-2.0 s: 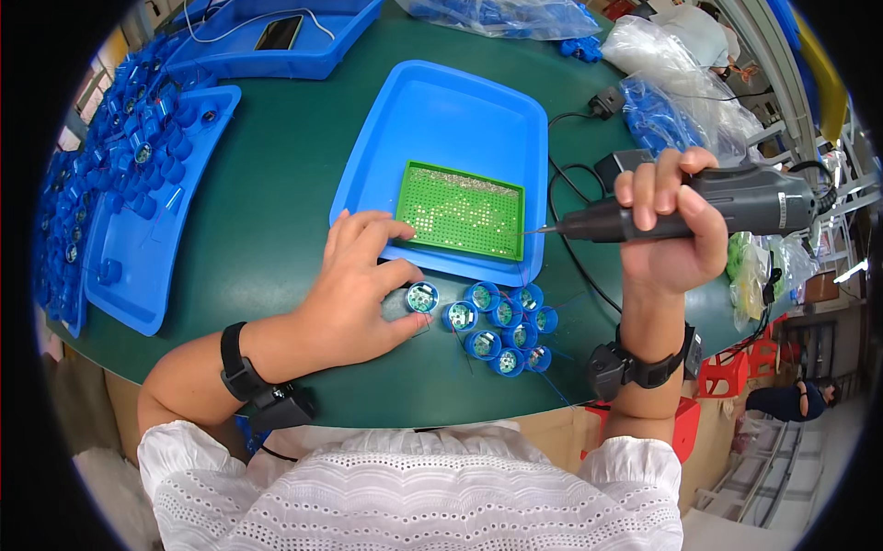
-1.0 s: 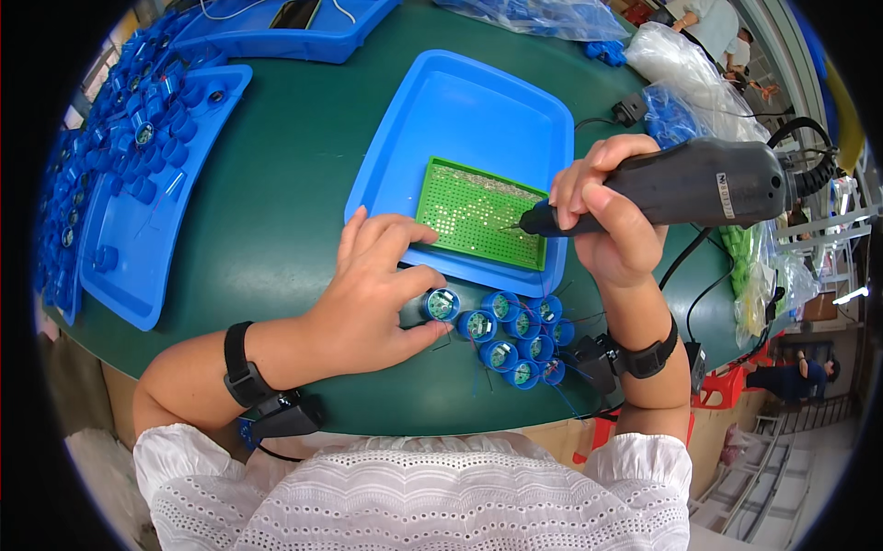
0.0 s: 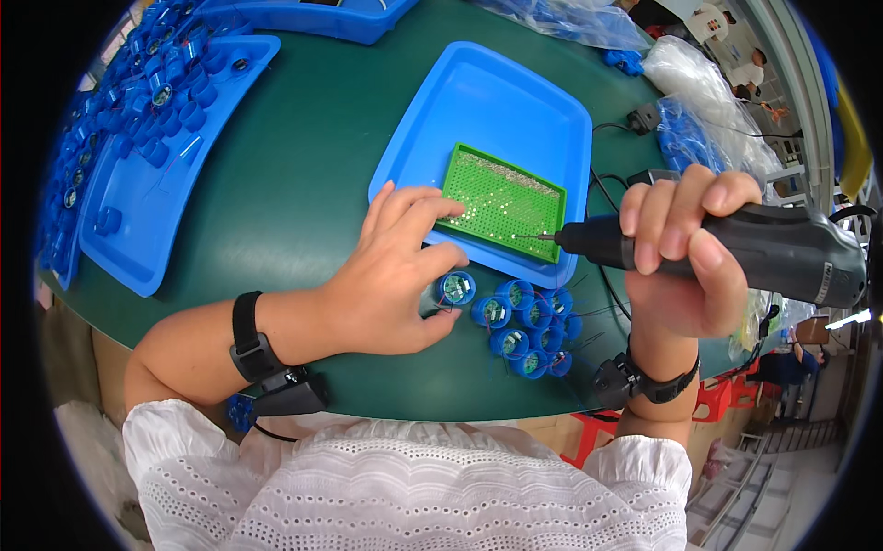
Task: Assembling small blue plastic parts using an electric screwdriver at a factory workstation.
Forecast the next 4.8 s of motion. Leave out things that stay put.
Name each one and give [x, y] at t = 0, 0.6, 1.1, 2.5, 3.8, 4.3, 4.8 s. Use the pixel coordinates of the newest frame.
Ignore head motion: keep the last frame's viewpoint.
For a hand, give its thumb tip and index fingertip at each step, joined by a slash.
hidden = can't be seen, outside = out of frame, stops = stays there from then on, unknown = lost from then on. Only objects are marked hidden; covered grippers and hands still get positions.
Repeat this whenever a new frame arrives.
dark gray electric screwdriver: [717, 248] [665, 269] [648, 257] [634, 198] [674, 178] [672, 180] [713, 282]
small blue cup with circuit board: [457, 288] [459, 288] [460, 287] [456, 284] [313, 242] stops
small blue cup with circuit board: [491, 311] [491, 311] [491, 311] [491, 311] [469, 293] stops
right hand: [708, 248]/[721, 191] [574, 279]/[603, 228] [556, 265]/[581, 219] [524, 240]/[522, 183] [610, 178]/[617, 144] [599, 178]/[610, 145] [664, 301]/[683, 237]

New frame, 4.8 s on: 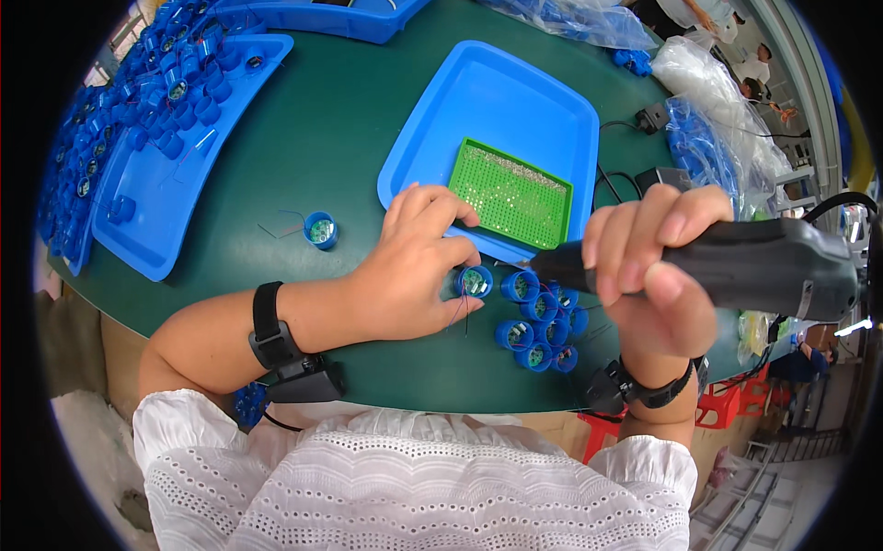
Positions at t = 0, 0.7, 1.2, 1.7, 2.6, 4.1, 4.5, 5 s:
dark gray electric screwdriver: [711, 266] [660, 272] [655, 262] [653, 246] [654, 254] [644, 209] [660, 216] [683, 179]
right hand: [660, 284]/[679, 222] [557, 280]/[580, 240] [544, 276]/[562, 233] [536, 263]/[554, 223] [545, 269]/[568, 225] [533, 240]/[549, 205] [591, 245]/[589, 180] [621, 171]/[632, 140]

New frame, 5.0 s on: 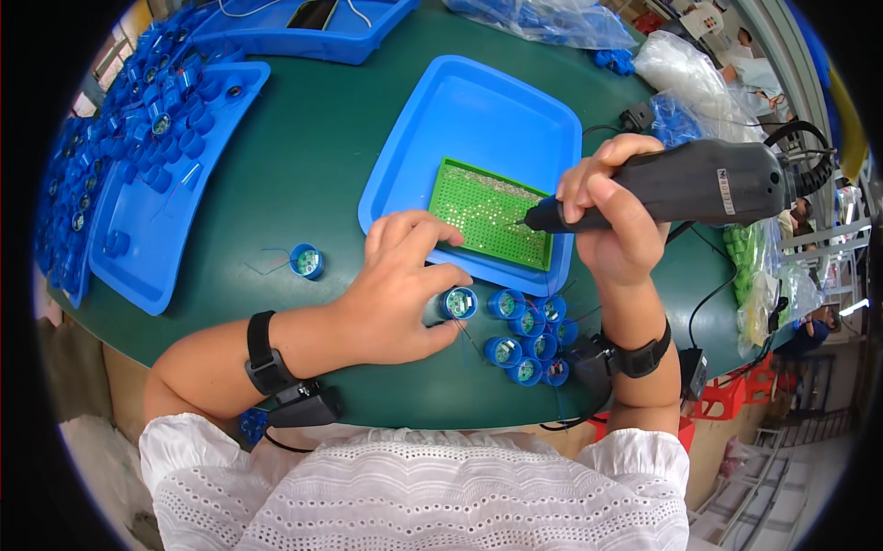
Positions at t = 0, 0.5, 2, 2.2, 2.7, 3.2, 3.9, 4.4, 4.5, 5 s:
dark gray electric screwdriver: [662, 187] [656, 184] [634, 284] [634, 285] [624, 295] [625, 246] [711, 216] [673, 195] [668, 195] [662, 198]
small blue cup with circuit board: [458, 303] [459, 302] [463, 303] [463, 303] [463, 302] [464, 303] [344, 270] stops
small blue cup with circuit board: [505, 304] [505, 304] [505, 304] [505, 304] [505, 304] [505, 304] [505, 304] [452, 304] stops
right hand: [598, 184]/[607, 150] [591, 184]/[598, 152] [549, 315]/[572, 270] [540, 317]/[557, 273] [495, 338]/[525, 294] [516, 294]/[520, 277] [639, 216]/[653, 172] [598, 197]/[607, 161] stops

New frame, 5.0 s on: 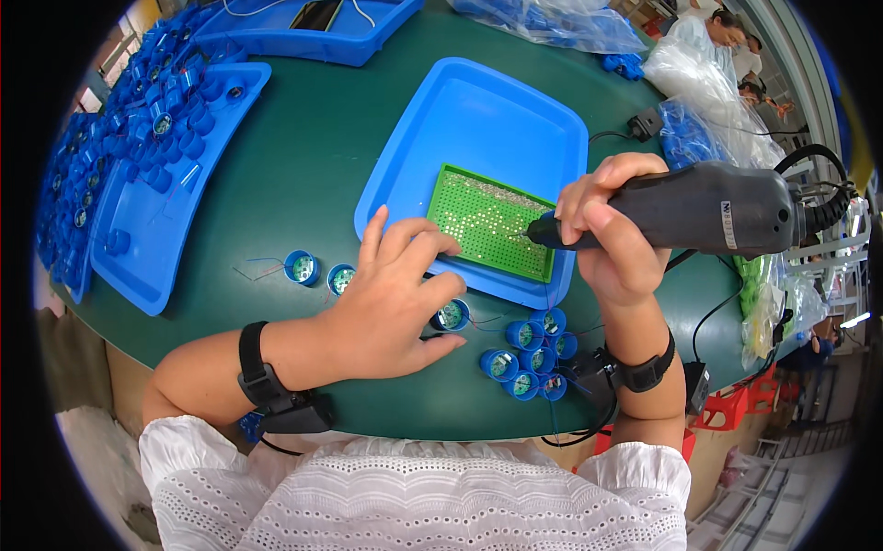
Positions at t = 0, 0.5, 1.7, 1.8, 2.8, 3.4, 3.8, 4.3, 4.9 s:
dark gray electric screwdriver: [669, 212] [703, 256] [630, 324] [630, 327] [724, 246] [672, 209] [667, 210] [695, 236] [640, 296]
right hand: [595, 208]/[607, 172] [660, 254]/[680, 199] [519, 329]/[538, 294] [518, 332]/[537, 297] [665, 245]/[679, 175] [604, 209]/[613, 170] [593, 210]/[606, 172] [629, 227]/[650, 183] [534, 312]/[566, 262]

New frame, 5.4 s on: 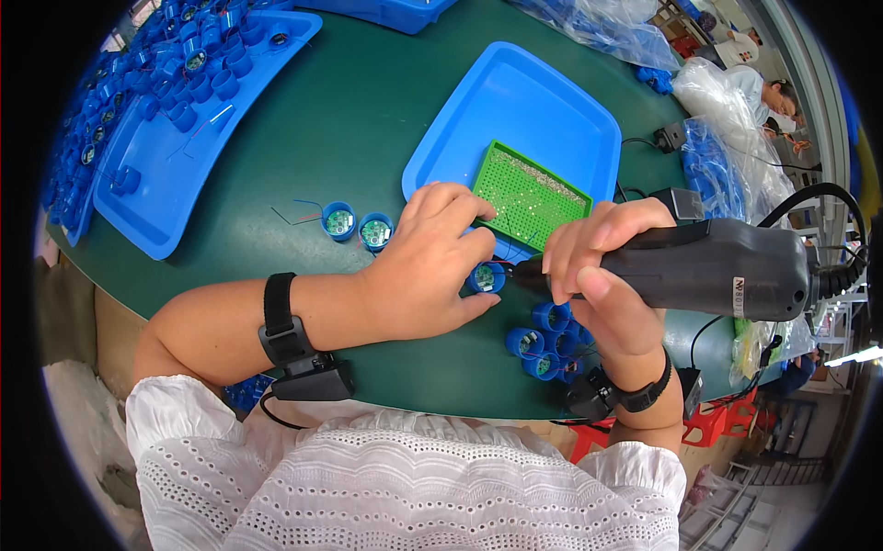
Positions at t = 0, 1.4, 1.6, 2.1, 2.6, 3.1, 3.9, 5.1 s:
dark gray electric screwdriver: [672, 267] [734, 228] [723, 225] [709, 219] [707, 217] [742, 273] [690, 275] [742, 263]
small blue cup with circuit board: [486, 277] [398, 242] stops
small blue cup with circuit board: [526, 343] [529, 336] [509, 306] [507, 302] [507, 295] [507, 291] [507, 291] [500, 288]
left hand: [481, 295]/[480, 261] [506, 353]/[520, 320] [490, 323]/[502, 295] [493, 320]/[500, 286] [494, 312]/[503, 281] [493, 306]/[502, 277] [491, 307]/[502, 274] [494, 304]/[494, 270]
right hand: [578, 275]/[606, 232] [683, 214]/[695, 182] [667, 213]/[680, 181] [655, 208]/[665, 177] [647, 205]/[659, 177] [713, 266]/[728, 219] [620, 278]/[643, 238] [689, 255]/[701, 202]

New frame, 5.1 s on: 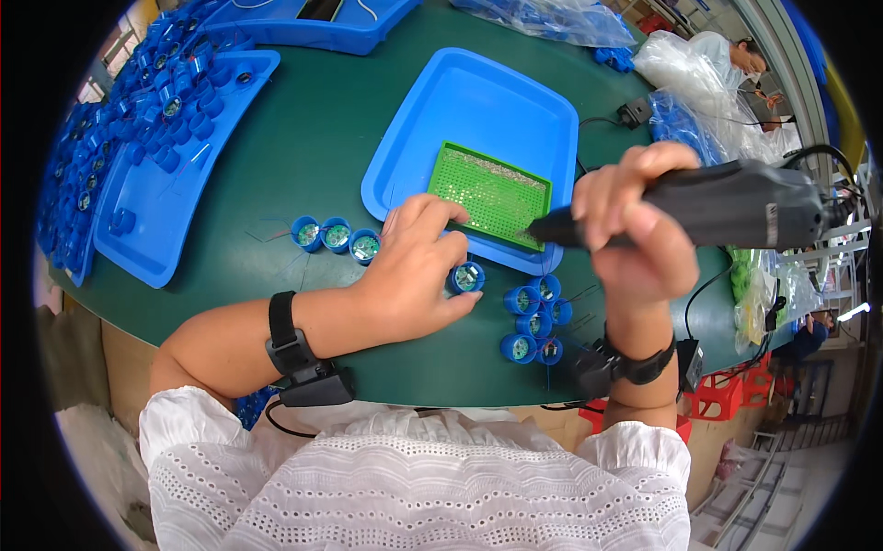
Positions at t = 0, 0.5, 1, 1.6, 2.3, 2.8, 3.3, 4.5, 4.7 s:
dark gray electric screwdriver: [690, 209] [656, 172] [652, 171] [671, 261] [636, 264] [624, 255] [629, 228] [659, 172] [655, 172]
small blue cup with circuit board: [466, 278] [465, 280] [465, 278] [467, 277] [468, 277] [466, 276] [464, 278] [343, 265] [343, 265]
small blue cup with circuit board: [521, 300] [521, 300] [521, 300] [521, 300] [521, 300] [521, 300] [521, 300] [449, 286] [455, 292]
left hand: [465, 295]/[459, 262] [463, 296]/[466, 265] [463, 296]/[467, 263] [461, 293]/[469, 261] [462, 294]/[471, 263] [461, 293]/[468, 264] [459, 292]/[461, 261] [455, 301]/[445, 267] [455, 317]/[453, 277]
right hand: [630, 212]/[633, 156] [593, 170]/[603, 140] [586, 172]/[597, 141] [593, 278]/[622, 225] [531, 279]/[549, 239] [522, 280]/[540, 245] [533, 259]/[547, 218] [594, 168]/[602, 138] [589, 167]/[598, 137]

